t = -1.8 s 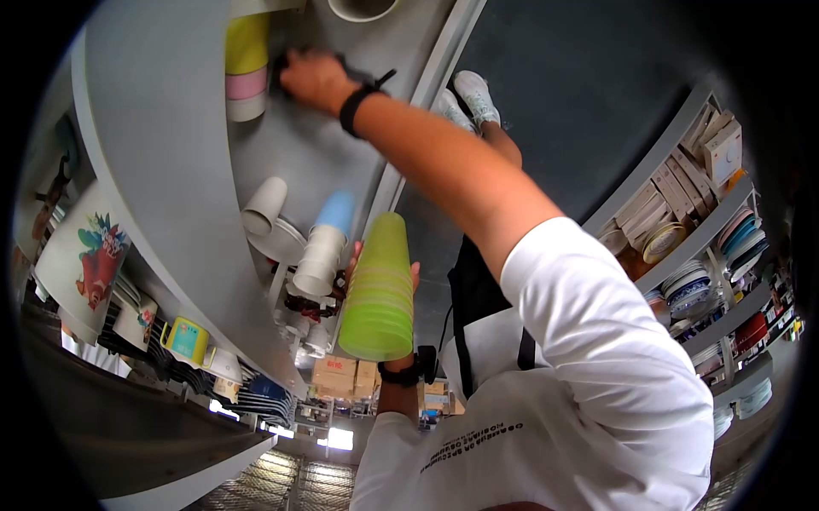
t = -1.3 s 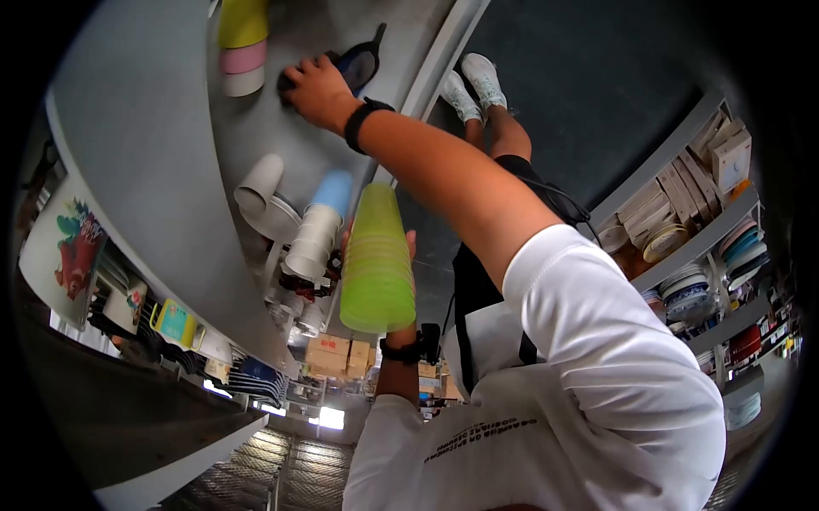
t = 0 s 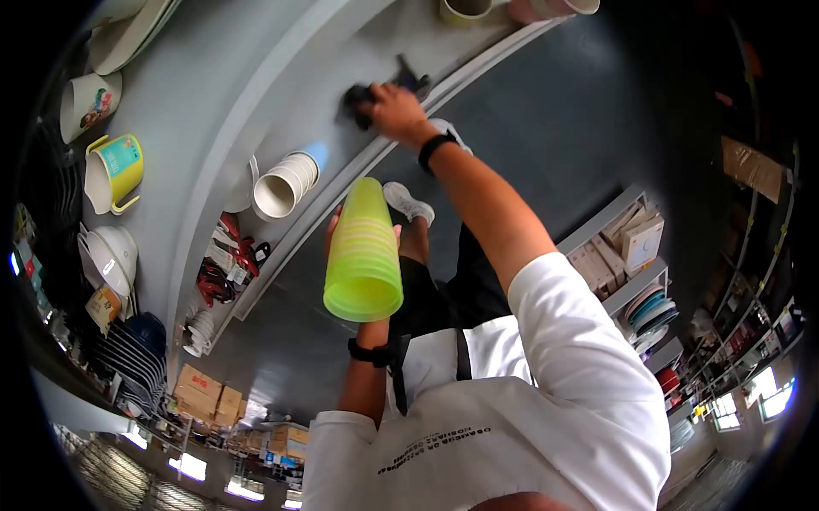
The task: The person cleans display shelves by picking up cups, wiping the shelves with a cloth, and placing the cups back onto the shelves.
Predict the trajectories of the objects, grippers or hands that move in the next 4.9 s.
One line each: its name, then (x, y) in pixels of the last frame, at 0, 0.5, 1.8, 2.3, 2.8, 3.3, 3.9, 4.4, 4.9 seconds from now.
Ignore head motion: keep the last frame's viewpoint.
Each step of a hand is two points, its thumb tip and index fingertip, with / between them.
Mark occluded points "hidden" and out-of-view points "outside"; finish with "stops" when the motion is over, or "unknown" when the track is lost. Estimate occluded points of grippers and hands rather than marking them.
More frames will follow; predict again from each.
dark blue and grey cloth: (381, 97) (530, 137) (525, 109) (567, 75) (560, 59) (557, 54) (549, 53) (523, 61) (419, 94)
stack of translucent green cups: (363, 253) (354, 102) (310, 130) stops
small off-white cup: (466, 9) (466, 9) (466, 9) (466, 9) (451, 22) hidden hidden hidden hidden
stack of pink patterned cups: (550, 8) (550, 8) (550, 8) (550, 8) (552, 15) (553, 15) (548, 18) (461, 51) (352, 105)
left hand: (401, 220)/(348, 205) (385, 95)/(357, 90) (361, 132)/(342, 144) (455, 23)/(422, 25) (431, 37)/(416, 34) (325, 92)/(329, 91) (501, 44)/(441, 31) (476, 69)/(422, 42) (376, 97)/(351, 97)
right hand: (375, 122)/(363, 116) (537, 139)/(533, 131) (514, 64)/(500, 77) (547, 45)/(567, 24) (537, 34)/(550, 12) (533, 31)/outside (532, 33)/(540, 5) (462, 57)/(447, 30) (372, 101)/(372, 89)

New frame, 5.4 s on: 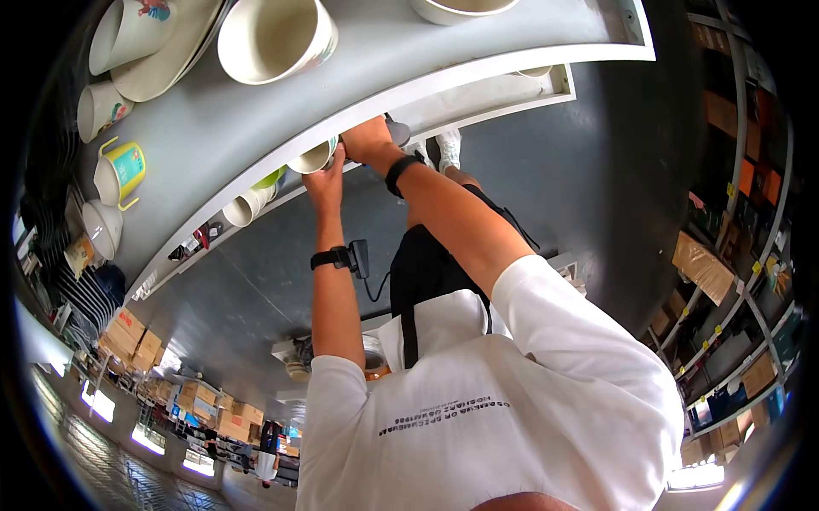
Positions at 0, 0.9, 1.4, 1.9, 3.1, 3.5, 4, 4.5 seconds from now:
dark blue and grey cloth: (394, 133) (408, 146) (470, 160) (536, 142) (488, 159) (420, 134) (397, 105) (399, 113)
stack of pink patterned cups: (314, 155) (332, 148) (339, 148) stops
stack of yellow, pink and white cups: (534, 72) (534, 72) (534, 72) (534, 72) (466, 96) (411, 82) (424, 62) (396, 70)
left hand: (340, 144)/(323, 136) (339, 160)/(322, 148) (374, 168)/(332, 168) (484, 65)/(469, 65) (423, 99)/(423, 92) (362, 78)/(374, 72) (369, 53)/(374, 52) (332, 74)/(347, 73)
right hand: (341, 142)/(340, 124) (355, 145)/(350, 127) (472, 136)/(486, 114) (527, 97)/(531, 74) (479, 99)/(461, 89) (415, 67)/(397, 68) (389, 59)/(381, 57) (385, 74)/(384, 64)

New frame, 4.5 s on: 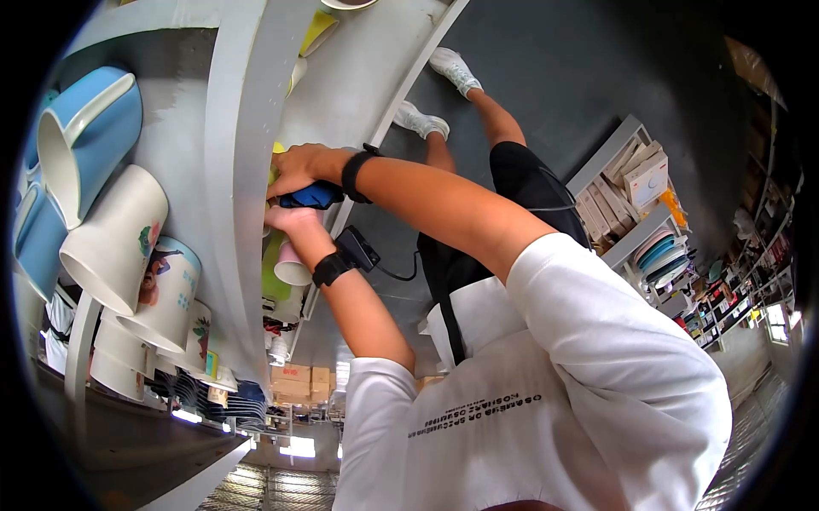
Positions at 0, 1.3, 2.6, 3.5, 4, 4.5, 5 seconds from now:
dark blue and grey cloth: (311, 194) (406, 121) (416, 225) (403, 163) (399, 167) (361, 116) (358, 118)
stack of yellow, pink and white cups: (275, 166) hidden (250, 215) stops
stack of large yellow cups: outside outside (303, 211) (296, 213) stops
stack of small yellow and white cups: hidden hidden (271, 127) (271, 127) (271, 127) (265, 109) (277, 141)
left hand: (251, 196)/(266, 170) (364, 76)/(372, 83) (378, 212)/(340, 208) (366, 172)/(355, 173) (353, 173)/(341, 166) (307, 93)/(258, 123) (314, 114)/(278, 135)
right hand: (260, 204)/(270, 158) (391, 73)/(403, 43) (330, 210)/(293, 176) (323, 212)/(279, 204) (336, 174)/(287, 163) (304, 97)/(231, 83) (311, 129)/(244, 144)

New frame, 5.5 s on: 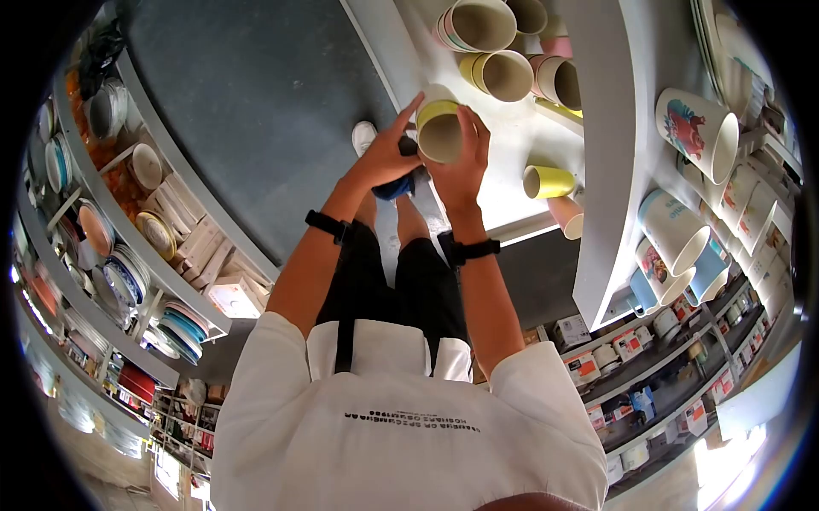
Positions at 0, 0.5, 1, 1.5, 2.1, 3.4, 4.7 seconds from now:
dark blue and grey cloth: (395, 176) (398, 128) (389, 114) (398, 106) (409, 117) (380, 20) (402, 131)
stack of small yellow and white cups: (440, 129) (435, 81) (435, 73) (446, 73) (452, 79) hidden outside
yellow cup with teal print: (549, 183) (549, 183) (549, 183) (549, 183) (545, 182) (519, 161) (459, 95)
left hand: (432, 158)/(422, 93) (428, 103)/(426, 53) (426, 91)/(428, 53) (430, 90)/(430, 52) (441, 102)/(437, 57) outside (433, 122)/(442, 72)
right hand: (426, 145)/(458, 107) (416, 91)/(462, 64) (408, 86)/(441, 73) (427, 105)/(457, 100) (540, 200)/(549, 165) (495, 168)/(543, 165) (432, 104)/(486, 88)

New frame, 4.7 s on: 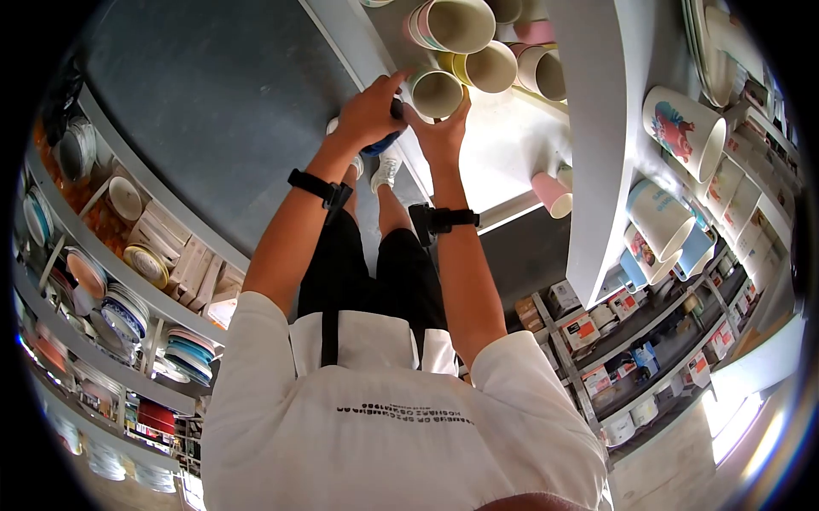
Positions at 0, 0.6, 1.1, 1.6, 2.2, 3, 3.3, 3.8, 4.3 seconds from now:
dark blue and grey cloth: (381, 135) (395, 126) (385, 115) (386, 105) (385, 103) (383, 103) (389, 110) (405, 182) (461, 107)
stack of pink patterned cups: (452, 26) (452, 26) (452, 26) (452, 26) (452, 26) (454, 8) (450, 13) hidden hidden
yellow cup with teal print: (435, 93) (436, 90) (425, 75) (424, 65) (434, 62) (424, 63) stops
left hand: (411, 122)/(415, 71) (421, 114)/(422, 67) (416, 95)/(411, 50) (415, 86)/(409, 42) (418, 87)/(407, 46) (417, 80)/(412, 38) (414, 83)/(392, 41) (413, 148)/(414, 151) (436, 166)/(420, 150)
right hand: (409, 106)/(462, 82) (458, 83)/(468, 67) (447, 62)/(461, 51) (446, 53)/(471, 49) (410, 33)/outside (421, 18)/outside (436, 22)/outside (403, 194)/(413, 155) (445, 112)/(441, 83)

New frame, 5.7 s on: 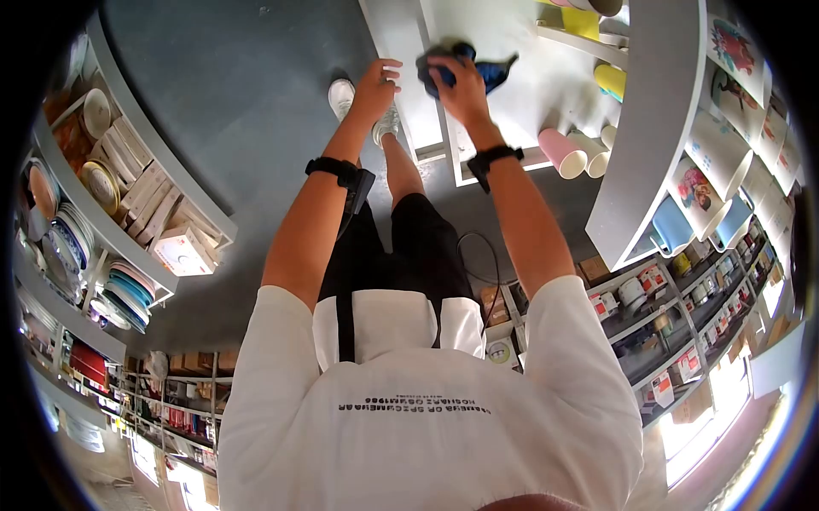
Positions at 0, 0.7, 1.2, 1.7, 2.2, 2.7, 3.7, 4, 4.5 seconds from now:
dark blue and grey cloth: (461, 73) (443, 50) (476, 172) (509, 57) (483, 143) (504, 40) (480, 66) (490, 89) (491, 82)
left hand: (388, 90)/(400, 70) (420, 38)/(415, 24) (445, 158)/(443, 150) (441, 73)/(448, 41) (431, 73)/(437, 40) (433, 78)/(436, 40) (416, 81)/(434, 43) stops
right hand: (434, 84)/(433, 72) (427, 50)/(431, 33) (461, 171)/(458, 158) (492, 57)/(505, 35) (480, 147)/(474, 128) (486, 66)/(503, 37) (464, 88)/(476, 60) (480, 77)/(495, 50) (490, 66)/(520, 78)

